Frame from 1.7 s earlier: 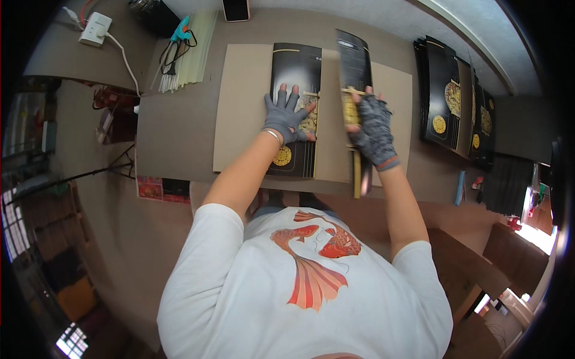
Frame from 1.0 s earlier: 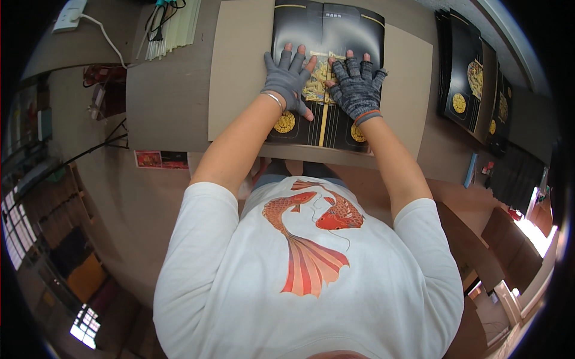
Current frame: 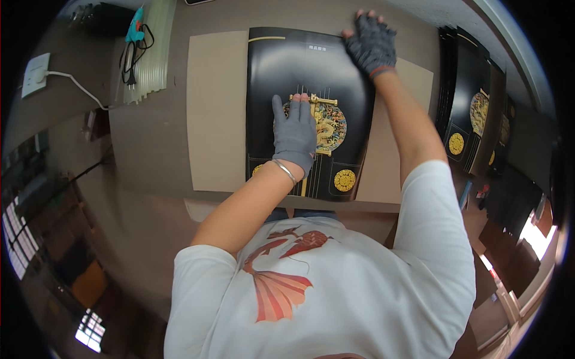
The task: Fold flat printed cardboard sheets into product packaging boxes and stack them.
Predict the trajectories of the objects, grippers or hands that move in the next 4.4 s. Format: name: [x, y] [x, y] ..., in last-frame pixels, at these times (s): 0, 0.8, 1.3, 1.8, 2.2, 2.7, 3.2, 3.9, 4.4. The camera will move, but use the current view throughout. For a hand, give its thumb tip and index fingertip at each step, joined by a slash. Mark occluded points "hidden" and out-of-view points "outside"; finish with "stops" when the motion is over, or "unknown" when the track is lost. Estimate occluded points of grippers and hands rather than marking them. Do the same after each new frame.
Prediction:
black and gold printed cardboard sheet: [310, 115] [313, 112] [312, 116] [308, 117] [306, 117] [305, 132] [306, 132] [311, 133] [326, 132]
left hand: [305, 142]/[305, 107] [310, 151]/[308, 104] [294, 51]/[278, 14] [269, 191]/[262, 153] [297, 176]/[280, 132] [311, 181]/[300, 128] [310, 175]/[299, 122] [239, 178]/[224, 167] [270, 182]/[267, 187]
right hand: [345, 31]/[360, 9] [324, 126]/[326, 107] [316, 130]/[318, 105] [317, 120]/[319, 95] [312, 120]/[315, 95] [354, 66]/[361, 47] [328, 151]/[329, 128] [347, 192]/[352, 185] [349, 185]/[346, 177]

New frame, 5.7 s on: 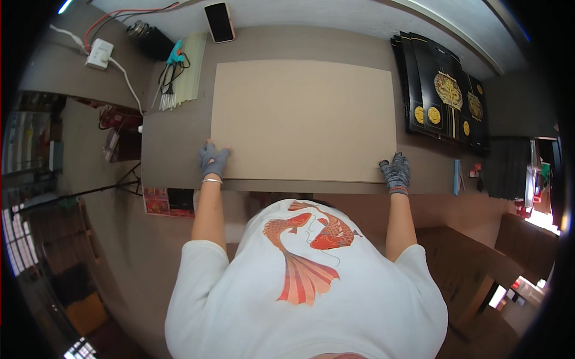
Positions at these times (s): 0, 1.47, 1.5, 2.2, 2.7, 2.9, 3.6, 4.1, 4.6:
black and gold printed cardboard sheet: [304, 120] [316, 122] [315, 123] [305, 122] [303, 120] [303, 120] [301, 121] [304, 118] [306, 119]
right hand: [381, 161]/[400, 153] [384, 111]/[390, 100] [384, 111]/[390, 100] [316, 121]/[321, 97] [305, 126]/[309, 103] [304, 126]/[308, 103] [304, 128]/[307, 104] [312, 122]/[313, 97] [331, 64]/[338, 46]

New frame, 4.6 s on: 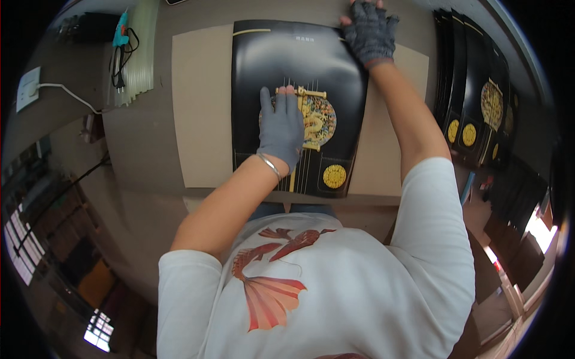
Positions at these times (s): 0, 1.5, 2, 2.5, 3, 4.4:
black and gold printed cardboard sheet: [299, 109] [297, 110] [294, 105] [295, 111] [294, 111] [489, 102]
left hand: [292, 140]/[291, 102] [269, 159]/[268, 115] [302, 168]/[278, 117] [297, 176]/[273, 126] [298, 168]/[275, 119] [201, 146]/[174, 133]
right hand: [342, 23]/outside [301, 111]/[302, 85] [299, 107]/[301, 82] [347, 9]/outside [315, 193]/[311, 176] [440, 140]/[446, 135]

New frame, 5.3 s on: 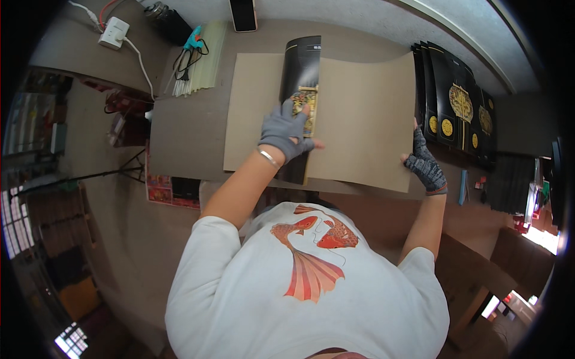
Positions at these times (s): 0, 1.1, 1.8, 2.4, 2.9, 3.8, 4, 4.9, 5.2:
black and gold printed cardboard sheet: [337, 118] [332, 121] [324, 119] stops
left hand: [319, 144]/[306, 109] [302, 155]/[308, 113] unknown
right hand: [403, 152]/[411, 120] [390, 110]/[389, 95] [324, 127]/[329, 100] [320, 129]/[326, 103] [320, 126]/[325, 103] [326, 118]/[327, 96] [325, 119]/[326, 97] [326, 122]/[328, 99] [354, 68]/[362, 51]

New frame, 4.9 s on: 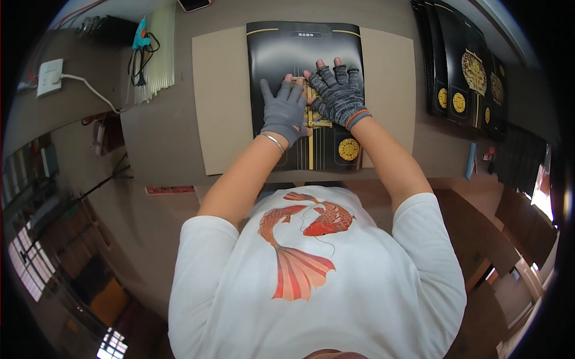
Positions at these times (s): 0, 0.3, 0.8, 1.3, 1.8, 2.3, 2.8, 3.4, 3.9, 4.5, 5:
black and gold printed cardboard sheet: [307, 97] [307, 100] [307, 96] [306, 97] [306, 100] [308, 98] [303, 94] [301, 93] [310, 106] [388, 91] [462, 64]
left hand: [309, 133]/[301, 91] [305, 127]/[303, 100] [304, 129]/[300, 92] [292, 117]/[296, 81] [269, 20]/outside [273, 187]/[265, 159] [298, 159]/[274, 132] [296, 160]/[275, 131] [257, 132]/[246, 121] [337, 138]/[334, 141] [232, 123]/[215, 108]
right hand: [312, 99]/[310, 71] [338, 28]/[346, 8] [328, 175]/[323, 152] [307, 115]/[308, 89] [306, 116]/[307, 90] [309, 109]/[310, 85] [244, 107]/[236, 88] [226, 91]/[224, 77] [355, 147]/[367, 133] [406, 147]/[399, 144] [467, 110]/[465, 114]

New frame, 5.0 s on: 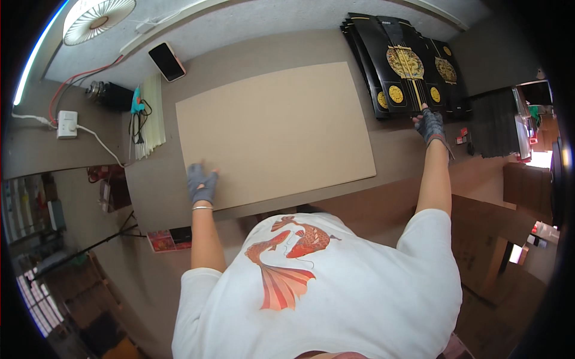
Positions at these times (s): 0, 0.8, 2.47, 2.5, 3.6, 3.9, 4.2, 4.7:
left hand: [216, 170]/[201, 160] [197, 183]/[185, 173] [263, 185]/[256, 133] [263, 185]/[256, 133] [266, 184]/[255, 132] [266, 184]/[254, 132] [267, 183]/[254, 133] [277, 175]/[257, 131]
right hand: [421, 103]/[422, 109] [382, 143]/[376, 122] [335, 118]/[326, 101] [330, 123]/[321, 102] [269, 151]/[267, 127] unknown

